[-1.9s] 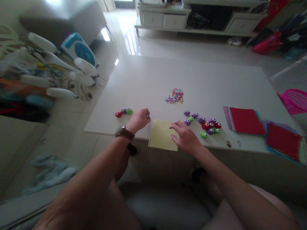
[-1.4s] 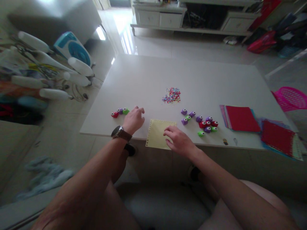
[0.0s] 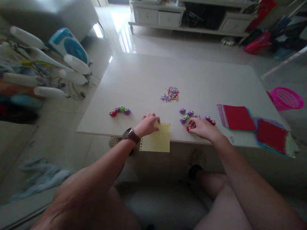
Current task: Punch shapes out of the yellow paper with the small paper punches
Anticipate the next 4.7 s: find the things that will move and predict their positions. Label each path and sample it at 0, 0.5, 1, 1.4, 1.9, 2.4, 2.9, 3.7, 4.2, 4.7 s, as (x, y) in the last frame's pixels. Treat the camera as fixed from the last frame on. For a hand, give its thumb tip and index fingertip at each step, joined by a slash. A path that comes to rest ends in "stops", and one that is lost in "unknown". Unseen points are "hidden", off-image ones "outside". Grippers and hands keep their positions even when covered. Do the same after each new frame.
red paper punch: (189, 128) (181, 129) (177, 128) (176, 128) (173, 132) (173, 132) (172, 130) (173, 128) (176, 126) (181, 128)
left hand: (158, 129)/(159, 124) (160, 124)/(162, 124) (161, 124)/(162, 123) (161, 124)/(162, 123) (160, 125)/(163, 121) (165, 133)/(165, 131) (169, 132)/(165, 131) (174, 130)/(165, 129) (163, 132)/(164, 130) (162, 133)/(164, 130)
right hand: (191, 129)/(188, 127) (182, 130)/(180, 130) (177, 128)/(177, 128) (177, 129)/(177, 128) (175, 133)/(173, 132) (172, 132)/(173, 132) (171, 130)/(171, 131) (170, 132)/(172, 130) (175, 129)/(175, 128) (182, 128)/(179, 126)

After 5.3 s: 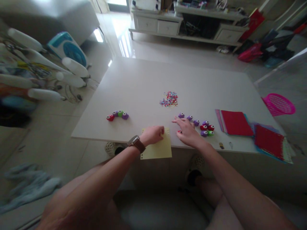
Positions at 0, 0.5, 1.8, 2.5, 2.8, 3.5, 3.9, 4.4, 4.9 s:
yellow paper sheet: (157, 144) (159, 138) (158, 138) (159, 138) (157, 140) (156, 140) (156, 139) (158, 138) (158, 137)
red paper punch: (180, 132) (179, 130) hidden (122, 118) stops
purple paper punch: (182, 124) (182, 124) (182, 124) (182, 124) (182, 124) (181, 126) (179, 130) (177, 132) (175, 132)
left hand: (161, 138)/(163, 135) (167, 130)/(168, 130) (129, 122)/(130, 123) (156, 133)/(158, 124) (154, 134)/(156, 125) (153, 134)/(155, 128) (152, 130)/(156, 127) (152, 129)/(159, 124) (152, 129)/(159, 123)
right hand: (178, 131)/(172, 122) (181, 132)/(179, 132) (163, 150)/(160, 151) (185, 126)/(182, 124) (191, 125)/(185, 122) (183, 129)/(181, 128) (181, 131)/(180, 129) (180, 134)/(176, 133) (177, 134)/(174, 134)

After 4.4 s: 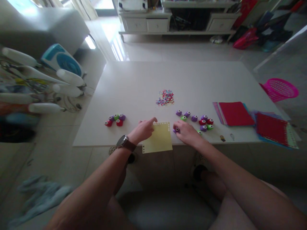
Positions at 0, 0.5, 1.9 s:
right hand: (179, 131)/(175, 131) (176, 132)/(173, 132) (174, 135)/(171, 133)

